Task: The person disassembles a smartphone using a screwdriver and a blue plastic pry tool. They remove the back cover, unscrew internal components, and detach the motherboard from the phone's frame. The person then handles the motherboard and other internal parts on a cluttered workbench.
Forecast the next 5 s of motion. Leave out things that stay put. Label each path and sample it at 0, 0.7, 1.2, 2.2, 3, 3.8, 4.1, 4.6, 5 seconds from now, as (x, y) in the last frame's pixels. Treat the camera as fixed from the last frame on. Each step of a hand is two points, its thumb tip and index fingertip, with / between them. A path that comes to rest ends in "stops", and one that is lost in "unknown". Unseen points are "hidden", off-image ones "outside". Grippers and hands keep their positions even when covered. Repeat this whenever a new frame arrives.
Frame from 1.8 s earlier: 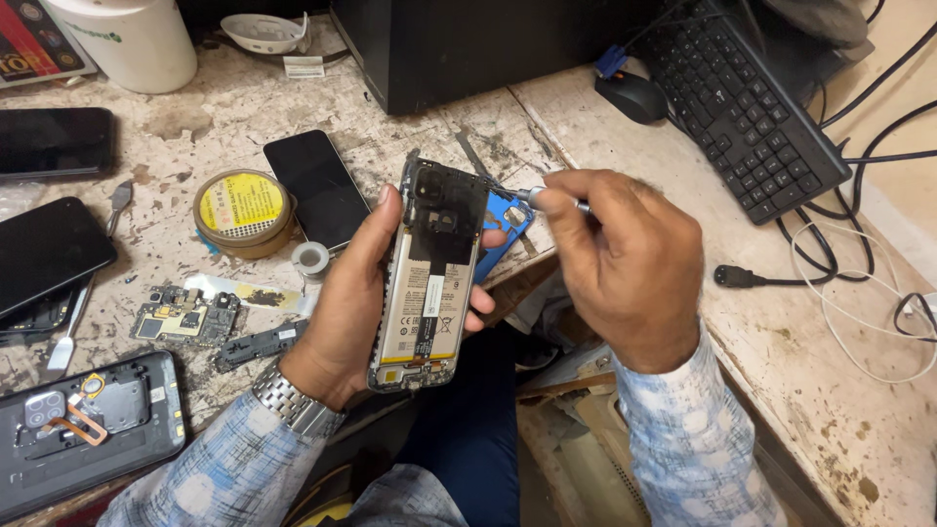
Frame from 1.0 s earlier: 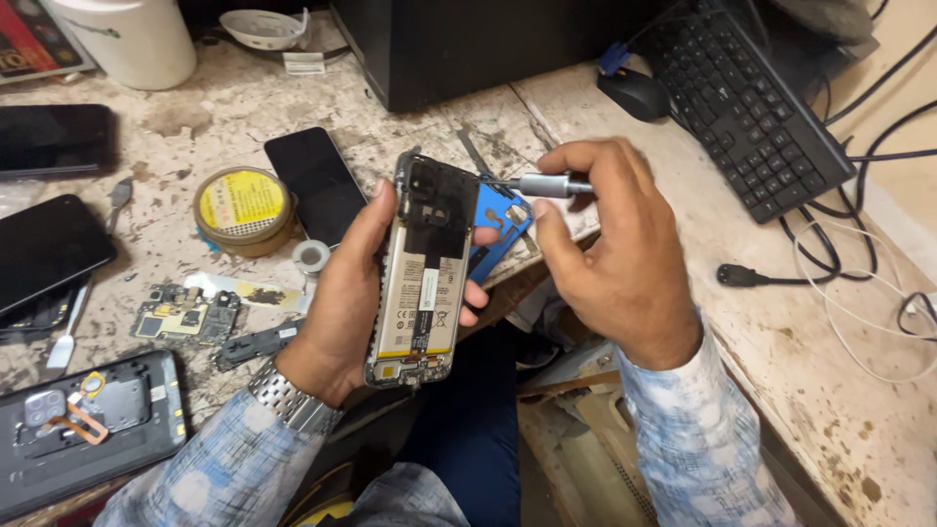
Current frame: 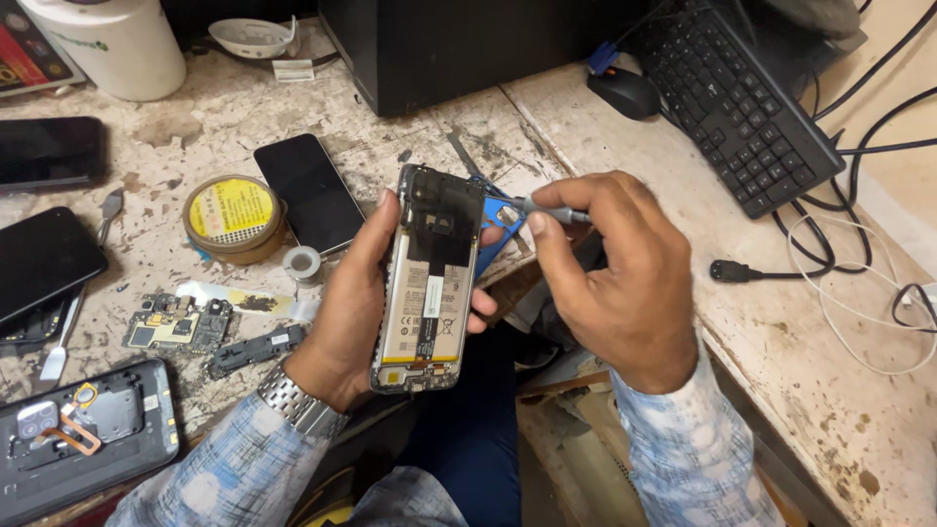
silver precision screwdriver: (545, 209) (508, 196) (515, 192) (514, 241) (514, 201) (513, 182) (509, 188) (505, 233) (518, 210)
right hand: (545, 217)/(553, 203) (511, 208)/(522, 170) (517, 203)/(524, 156) (512, 251)/(513, 237) (502, 193)/(517, 182) (517, 166)/(525, 148) (504, 186)/(514, 173) (498, 230)/(506, 222) (519, 213)/(527, 200)

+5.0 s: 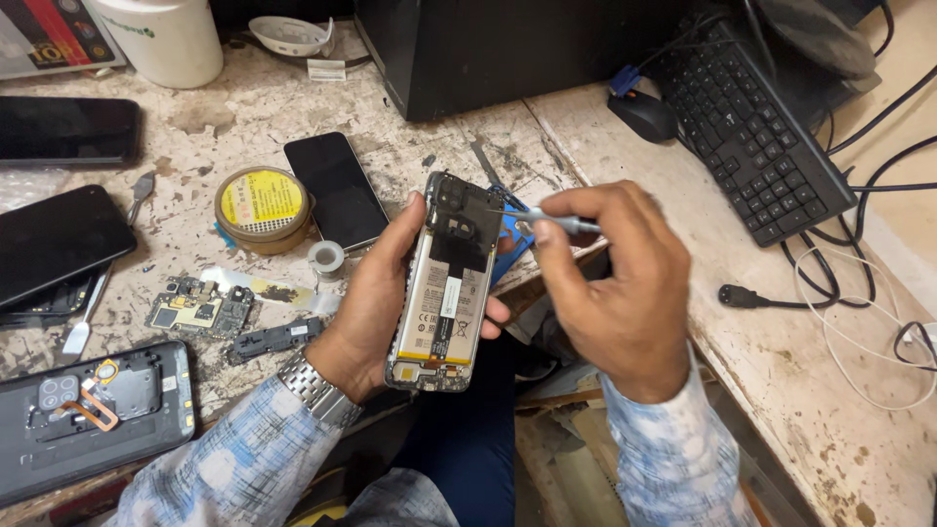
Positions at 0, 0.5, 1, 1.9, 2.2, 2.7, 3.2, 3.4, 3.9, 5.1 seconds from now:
silver precision screwdriver: (548, 220) (524, 217) (517, 213) (511, 205) (523, 194) (553, 223) (555, 212) (524, 195) (521, 190) (517, 176)
right hand: (548, 222)/(557, 210) (506, 210)/(518, 208) (509, 206)/(516, 202) (508, 207)/(521, 175) (506, 215)/(529, 181) (544, 231)/(554, 217) (547, 221)/(564, 205) (517, 197)/(530, 183) (500, 185)/(519, 184) (507, 189)/(525, 153)

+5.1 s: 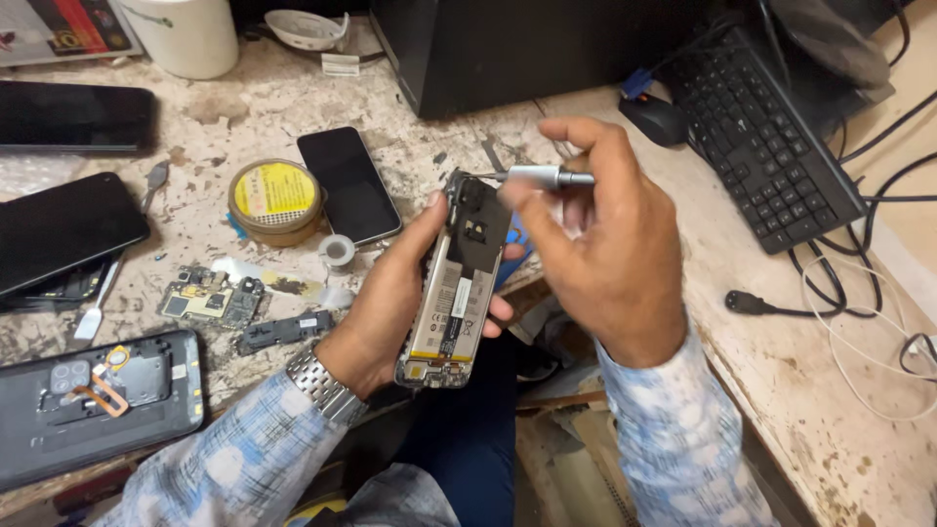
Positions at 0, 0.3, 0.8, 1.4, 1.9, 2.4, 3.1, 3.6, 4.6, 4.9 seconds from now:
silver precision screwdriver: (534, 176) (533, 188) (572, 231) (587, 239) (575, 248) (558, 254) (568, 246) (561, 258) (584, 244) (580, 238)
black plastic motherboard cover: (477, 218) (478, 226) (465, 218) (463, 219) (463, 215) (466, 217) (456, 214) (466, 226) stops
left hand: (429, 200)/(504, 221) (430, 203)/(505, 221) (412, 198)/(499, 228) (413, 199)/(502, 229) (410, 194)/(499, 216) (414, 194)/(503, 222) (405, 194)/(491, 222) (419, 202)/(505, 238) (407, 200)/(502, 216) (409, 201)/(503, 218)
right hand: (524, 188)/(543, 152) (519, 183)/(529, 171) (563, 229)/(566, 217) (581, 240)/(589, 227) (575, 248)/(584, 236) (553, 254)/(562, 242) (560, 247)/(568, 236) (557, 261)/(559, 249) (576, 242)/(591, 233) (572, 238)/(588, 227)

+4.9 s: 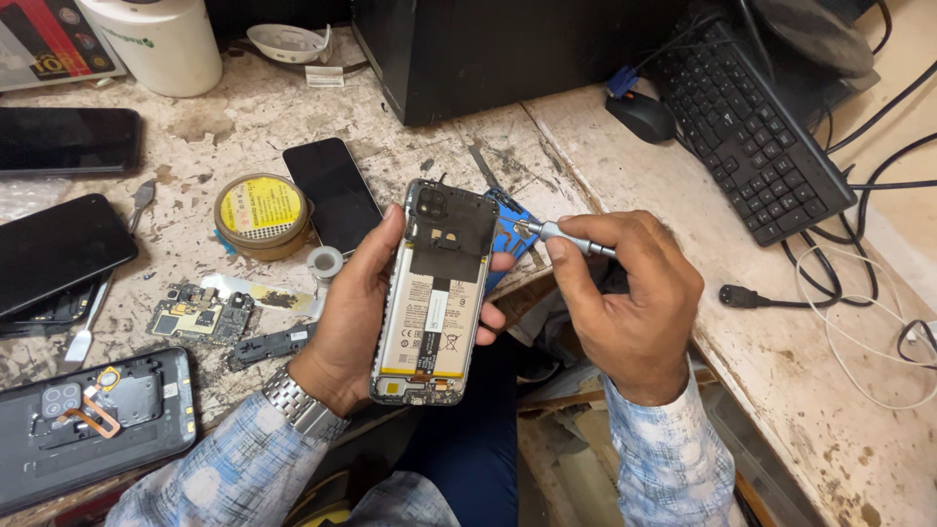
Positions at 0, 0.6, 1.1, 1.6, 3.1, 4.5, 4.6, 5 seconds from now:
opened smartphone with exposed battery: (433, 293) (430, 286) (425, 285) (422, 283) (435, 287) (420, 282) stops
silver precision screwdriver: (565, 239) (538, 213) (533, 203) (547, 217) (486, 288) (531, 263) (549, 270) (512, 235)
black plastic motherboard cover: (449, 227) (446, 220) (439, 217) (433, 217) (440, 222) (422, 211) (424, 214) (417, 212)
left hand: (392, 207)/(488, 221) (395, 207)/(476, 227) (390, 203)/(472, 222) (382, 200)/(467, 225) (388, 204)/(474, 215) (358, 191)/(456, 221) (357, 192)/(462, 226) (354, 194)/(462, 232)
right hand: (557, 239)/(573, 227) (530, 218)/(550, 181) (541, 199)/(545, 177) (553, 226)/(562, 208) (481, 311)/(479, 287) (542, 279)/(528, 246) (521, 255)/(500, 237) (473, 221)/(457, 189)

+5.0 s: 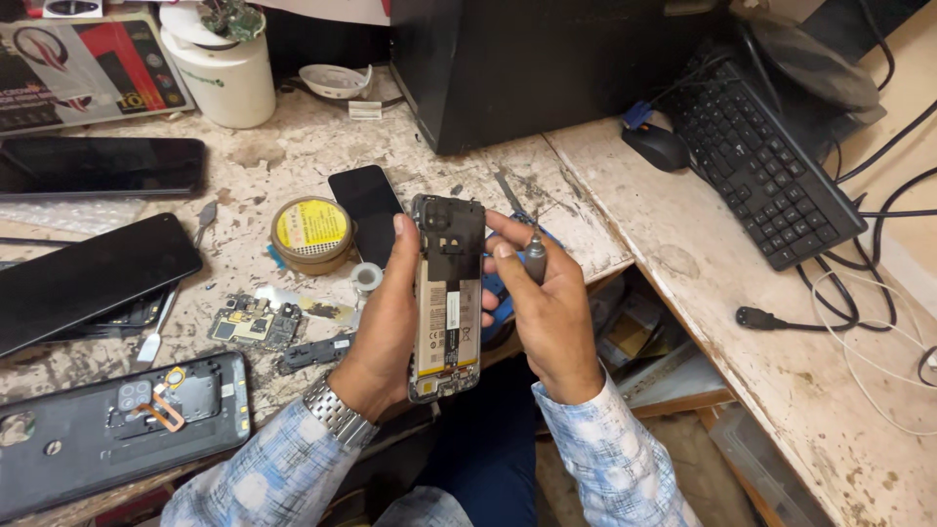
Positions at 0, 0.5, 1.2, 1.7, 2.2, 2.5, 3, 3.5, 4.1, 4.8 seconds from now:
opened smartphone with exposed battery: (448, 297) (443, 299) (440, 303) (435, 308) (433, 313) (431, 316) (431, 321) (429, 317) (426, 323) (424, 327)
silver precision screwdriver: (534, 258) (514, 228) (521, 223) (527, 223) (494, 298) (493, 277) (531, 248) (546, 236) (492, 297) (487, 309)
black plastic motherboard cover: (449, 236) (442, 238) (438, 243) (430, 245) (419, 254) (419, 254) (440, 221) (466, 211) (434, 234) (434, 234)
left hand: (396, 220)/(489, 255) (394, 224)/(484, 253) (378, 218)/(485, 259) (388, 225)/(476, 239) (389, 229)/(469, 260) (386, 231)/(469, 266) (388, 237)/(464, 265) (375, 238)/(466, 262) (385, 248)/(463, 271) (400, 249)/(464, 290)
right hand: (499, 244)/(485, 216) (486, 228)/(492, 226) (492, 230)/(496, 216) (496, 221)/(498, 206) (459, 289)/(456, 263) (466, 269)/(469, 258) (495, 232)/(494, 234) (516, 231)/(513, 235) (449, 289)/(452, 274) (476, 308)/(456, 289)

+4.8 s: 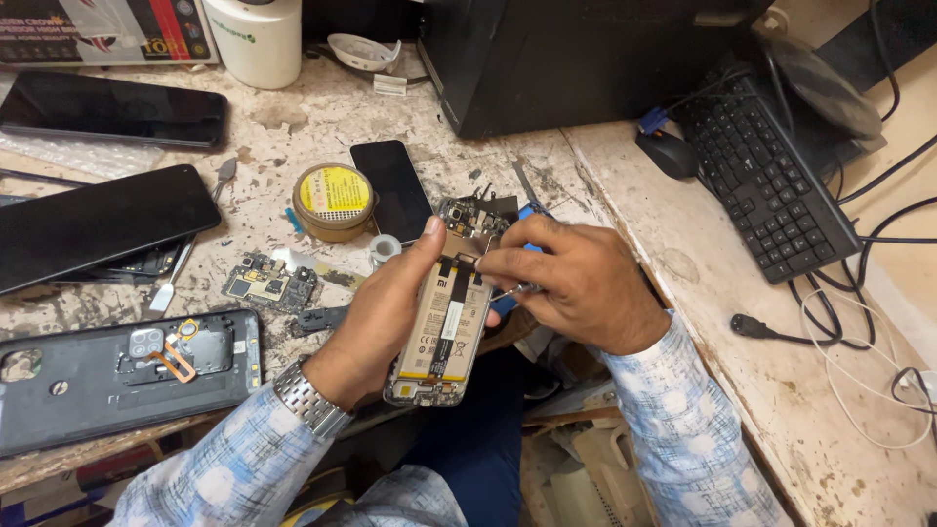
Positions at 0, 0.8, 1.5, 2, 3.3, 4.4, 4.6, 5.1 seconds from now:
opened smartphone with exposed battery: (447, 303) (446, 309) (452, 298) (452, 300) (451, 305) (451, 304) (454, 302) (524, 260)
silver precision screwdriver: (512, 290) (556, 274) (603, 282) (582, 279) (520, 284) (561, 258) (569, 255) (607, 291)
left hand: (432, 222)/(488, 270) (438, 224)/(490, 268) (430, 219)/(489, 253) (434, 217)/(491, 263) (436, 228)/(494, 263) (464, 258)/(489, 263) (471, 293)/(489, 261) (496, 301)/(540, 227)
right hand: (500, 288)/(484, 267) (515, 280)/(518, 274) (602, 253)/(569, 290) (603, 225)/(571, 264) (485, 281)/(483, 266) (515, 248)/(513, 210) (513, 251)/(516, 209) (544, 260)/(586, 214)

